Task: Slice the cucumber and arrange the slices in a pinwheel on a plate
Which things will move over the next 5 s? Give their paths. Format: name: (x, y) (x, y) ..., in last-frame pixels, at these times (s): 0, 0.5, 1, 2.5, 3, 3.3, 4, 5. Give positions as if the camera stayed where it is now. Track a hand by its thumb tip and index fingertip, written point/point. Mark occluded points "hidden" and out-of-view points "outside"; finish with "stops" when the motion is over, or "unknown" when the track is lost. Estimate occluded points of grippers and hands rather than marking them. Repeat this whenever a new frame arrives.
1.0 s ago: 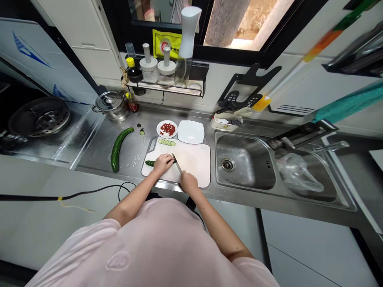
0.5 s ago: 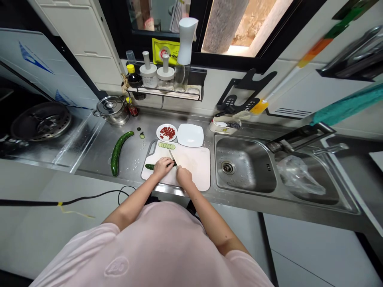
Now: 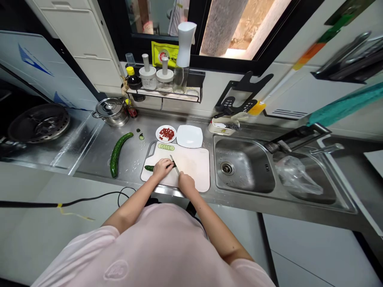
cleaver with black handle: (176, 167) (176, 167) (177, 168) (178, 171) (179, 174) (181, 177) (187, 176) (193, 174)
left hand: (173, 165)/(174, 165) (173, 165)/(174, 165) (173, 165)/(174, 165) (173, 165)/(174, 165) (173, 165)/(174, 164) (173, 165)/(174, 164) (173, 165)/(174, 165) (183, 163)/(183, 163)
right hand: (182, 177)/(181, 177) (183, 177)/(181, 176) (183, 178)/(181, 177) (184, 181)/(182, 180) (186, 186)/(184, 185) (187, 188)/(186, 188) (193, 186)/(193, 187) (198, 181)/(199, 172)

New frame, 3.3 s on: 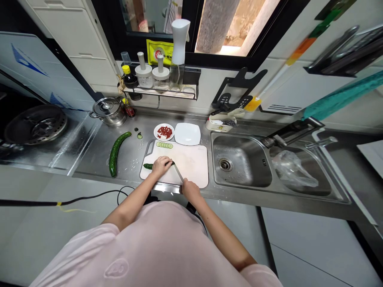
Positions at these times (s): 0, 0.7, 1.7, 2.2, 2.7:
cleaver with black handle: (180, 174) (185, 173) (191, 170) stops
thin cucumber slice: hidden hidden (183, 162) (170, 147) (171, 147)
left hand: (171, 162)/(173, 162) (172, 162)/(173, 162) (181, 160)/(182, 160) (171, 148)/(171, 147) (171, 148)/(173, 145)
right hand: (186, 185)/(185, 185) (192, 182)/(192, 183) (197, 178)/(197, 169) (200, 180)/(200, 172) (199, 180)/(199, 172)

